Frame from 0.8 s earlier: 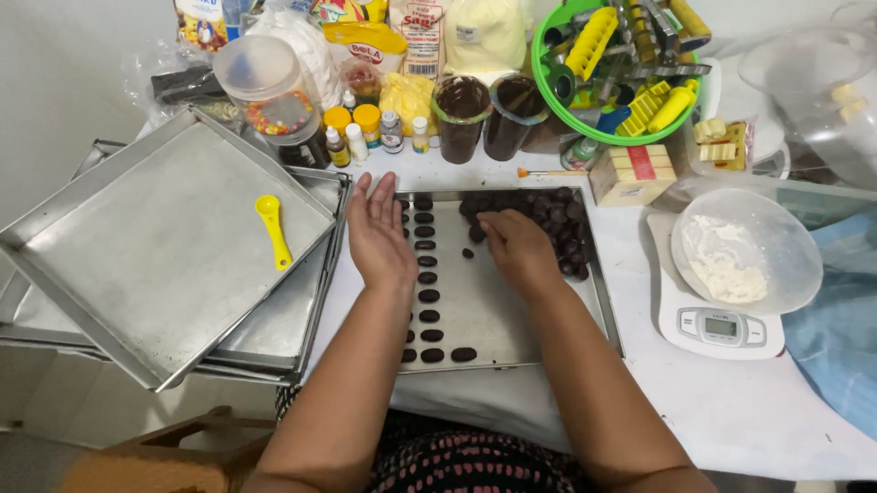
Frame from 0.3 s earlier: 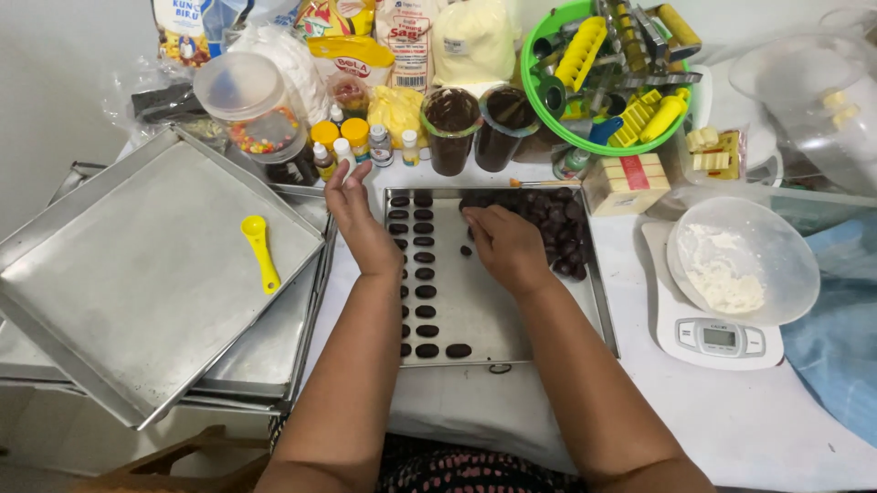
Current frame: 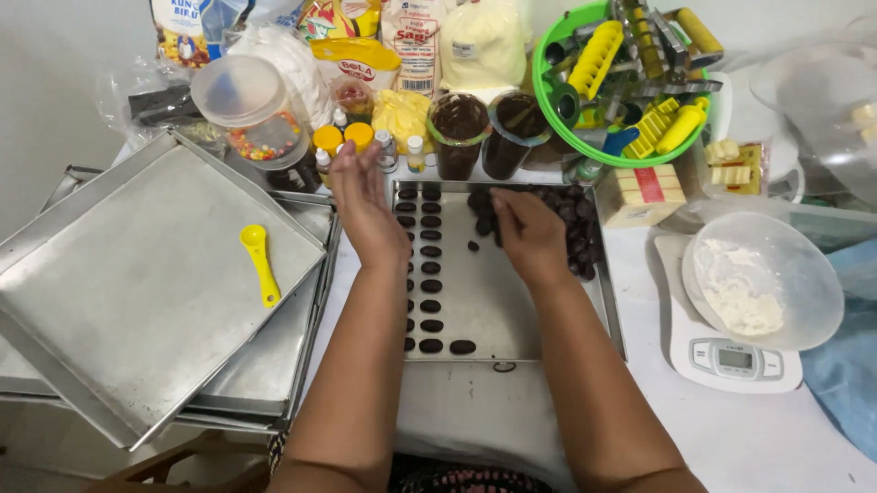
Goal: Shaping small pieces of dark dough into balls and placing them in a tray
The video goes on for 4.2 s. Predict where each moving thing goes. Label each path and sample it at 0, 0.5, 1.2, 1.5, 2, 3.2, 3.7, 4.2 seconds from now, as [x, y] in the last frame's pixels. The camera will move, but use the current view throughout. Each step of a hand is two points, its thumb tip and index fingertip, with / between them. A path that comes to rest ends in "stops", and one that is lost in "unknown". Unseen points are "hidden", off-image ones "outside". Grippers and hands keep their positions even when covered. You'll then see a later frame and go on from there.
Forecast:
left hand: [347, 161]/[352, 143] [420, 143]/[445, 132] [432, 163]/[453, 160] [432, 164]/[454, 160] [452, 167]/[483, 166] [449, 201]/[516, 199] [412, 190]/[501, 176] [452, 208]/[519, 197]
right hand: [501, 200]/[495, 191] [510, 205]/[503, 195] [506, 227]/[502, 215] [507, 231]/[502, 216] [481, 220]/[483, 205] [439, 303]/[430, 208] [429, 315]/[420, 224] [419, 324]/[403, 231]

